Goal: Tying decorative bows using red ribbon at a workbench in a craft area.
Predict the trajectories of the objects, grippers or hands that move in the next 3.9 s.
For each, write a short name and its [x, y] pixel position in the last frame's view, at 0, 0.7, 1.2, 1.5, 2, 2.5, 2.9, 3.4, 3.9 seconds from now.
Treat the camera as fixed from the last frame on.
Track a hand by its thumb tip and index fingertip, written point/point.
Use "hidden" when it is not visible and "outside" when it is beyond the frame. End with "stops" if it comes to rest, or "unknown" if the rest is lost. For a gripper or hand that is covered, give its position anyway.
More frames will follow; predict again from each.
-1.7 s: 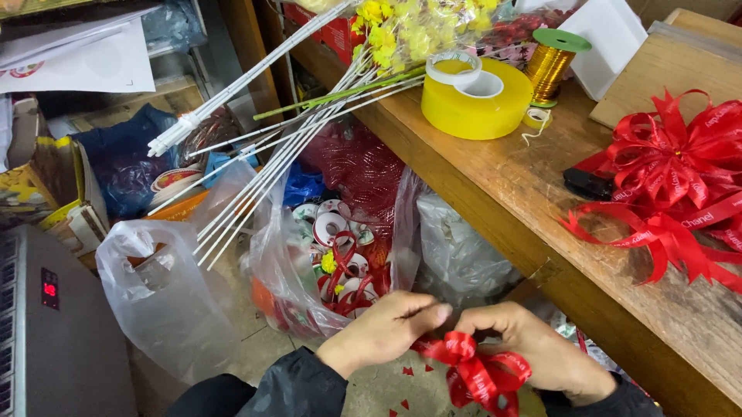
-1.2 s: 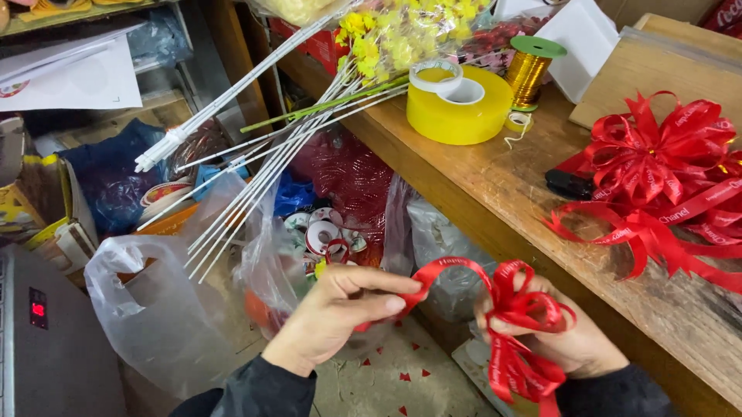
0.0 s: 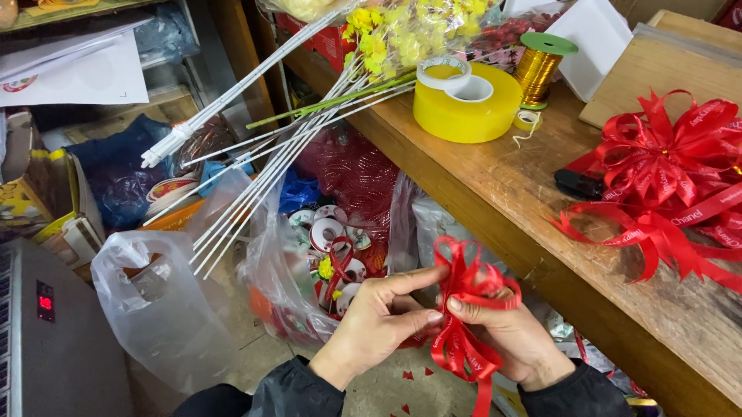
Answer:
red ribbon bow: [464, 310] [633, 255] [530, 297] [493, 303] [469, 313] [461, 310] [462, 305] [470, 304] [459, 313]
left hand: [441, 317]/[448, 271] [409, 321]/[430, 288] [404, 285]/[428, 294] [430, 301]/[429, 284] [428, 302]/[435, 278] [424, 304]/[442, 281] [431, 289]/[441, 304] [401, 281]/[395, 281] [393, 297]/[403, 296]
right hand: [449, 305]/[445, 293] [628, 259]/[641, 240] [522, 294]/[523, 278] [477, 300]/[479, 285] [454, 306]/[450, 295] [446, 302]/[445, 289] [453, 296]/[449, 288] [452, 293]/[451, 279] [437, 311]/[439, 298]

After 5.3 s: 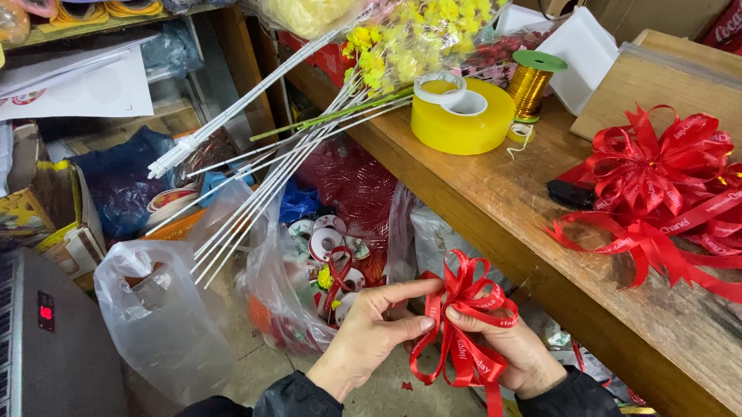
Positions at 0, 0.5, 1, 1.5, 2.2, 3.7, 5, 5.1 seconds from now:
red ribbon bow: [464, 319] [463, 318] [448, 300] [441, 298] [434, 303] [388, 289] [412, 282] [415, 283]
short red ribbon strip: [626, 241] [626, 241] [626, 241] [626, 241] [626, 241] [422, 283] [387, 293] [386, 293]
left hand: [432, 322]/[438, 285] [430, 323]/[444, 287] [443, 324]/[428, 303] [427, 318]/[418, 309] [434, 317]/[421, 317] [392, 293]/[382, 292] [406, 297]/[403, 293] [410, 301]/[408, 296]
right hand: [449, 312]/[441, 303] [447, 313]/[441, 296] [436, 311]/[449, 285] [431, 311]/[443, 282] [431, 309]/[437, 318] [443, 294]/[438, 304] [422, 297]/[424, 300] [422, 302]/[423, 303]

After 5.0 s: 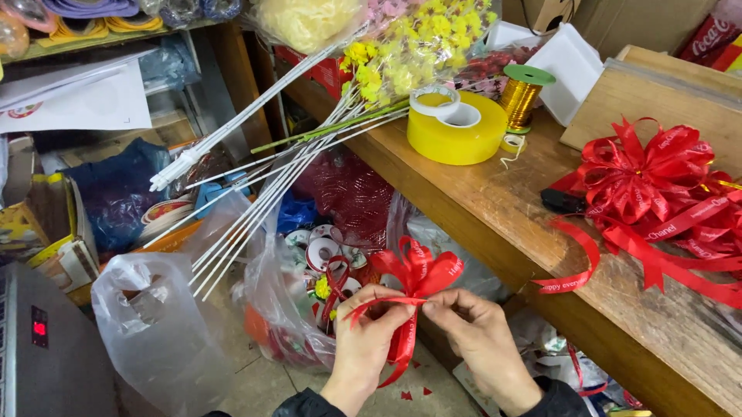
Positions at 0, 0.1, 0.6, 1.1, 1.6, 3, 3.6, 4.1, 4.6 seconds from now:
red ribbon bow: [417, 290] [420, 291] [430, 307] [435, 309] [431, 307] [427, 324] [417, 331] [393, 319] [383, 299]
short red ribbon strip: [394, 301] [393, 301] [401, 333] [402, 332] [397, 293] [445, 318] [437, 332] [432, 328] [429, 291]
left hand: [412, 305]/[409, 301] [415, 308]/[414, 304] [420, 324]/[418, 314] [420, 323]/[420, 312] [422, 306]/[425, 311] [424, 326]/[426, 320] [424, 339]/[417, 332] [405, 322]/[403, 314] [395, 291]/[400, 292]
right hand: [427, 304]/[428, 308] [427, 310]/[428, 310] [426, 320]/[449, 336] [427, 322]/[441, 325] [427, 314]/[438, 322] [429, 329]/[443, 327] [427, 331]/[432, 332] [447, 339]/[446, 338] [452, 306]/[445, 295]

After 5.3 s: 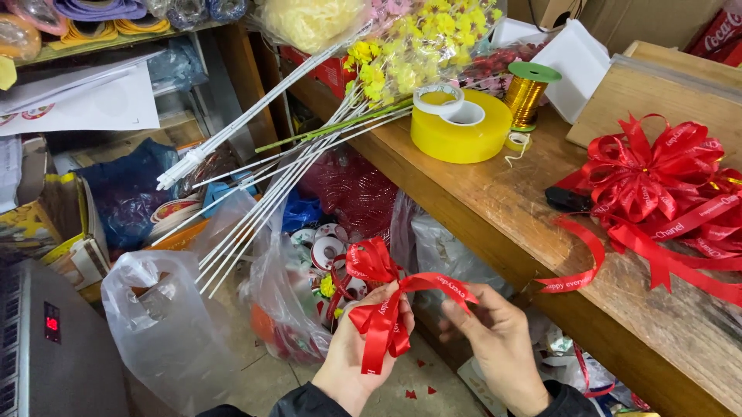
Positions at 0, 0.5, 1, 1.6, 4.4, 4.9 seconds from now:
red ribbon bow: [380, 295] [393, 301] [402, 305] [408, 310] hidden hidden
short red ribbon strip: [427, 281] [430, 299] [442, 295] [431, 317] hidden hidden
left hand: [393, 287]/[393, 286] [402, 292]/[407, 292] [416, 304]/[415, 307] [423, 312]/[425, 315] unknown
right hand: [447, 305]/[446, 298] [434, 320]/[434, 311] [460, 301]/[442, 297] [445, 311]/[435, 303] unknown

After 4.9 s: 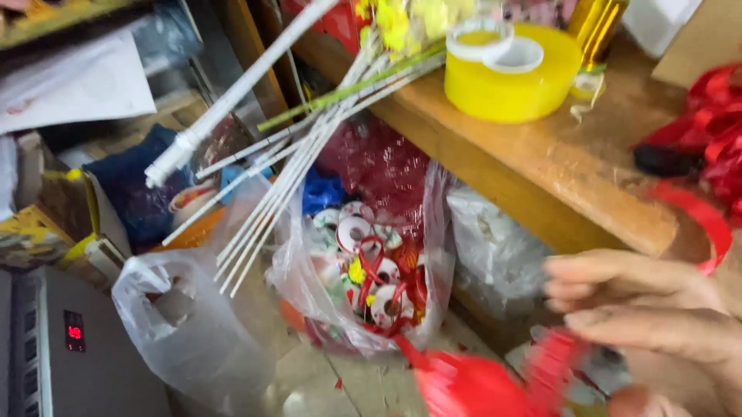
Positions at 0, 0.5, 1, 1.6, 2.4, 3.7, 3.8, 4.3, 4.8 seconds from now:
red ribbon bow: hidden [464, 341] outside [554, 413] outside [480, 384] [483, 380] [491, 403] [496, 407]
right hand: [611, 390]/[573, 310] [571, 362]/[559, 353] outside [622, 376]/[596, 377] [606, 394]/[593, 389] [507, 399]/[495, 373] [512, 392]/[497, 368] [515, 409]/[504, 371] [515, 400]/[509, 401]

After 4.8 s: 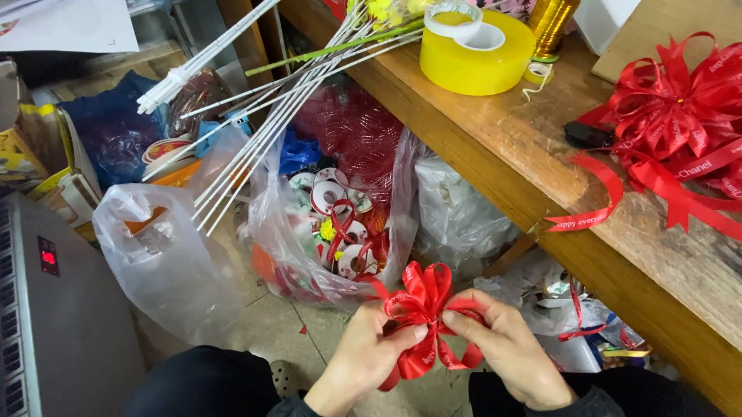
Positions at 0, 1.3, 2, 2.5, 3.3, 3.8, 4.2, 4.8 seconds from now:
red ribbon bow: [429, 320] [421, 295] [429, 309] [420, 306] [448, 296] [445, 288] [447, 303] [396, 277]
left hand: [425, 329]/[424, 335] [419, 306]/[415, 285] [427, 310]/[432, 297] [417, 300]/[430, 285] [382, 297]/[366, 262] [424, 294]/[415, 307] [427, 303]/[411, 299] [388, 277]/[391, 252]
right hand: [445, 316]/[440, 318] [475, 302]/[438, 290] [449, 307]/[448, 308] [433, 317]/[436, 298] [467, 285]/[465, 297] [467, 302]/[462, 279] [452, 301]/[461, 265] [645, 350]/[649, 336]

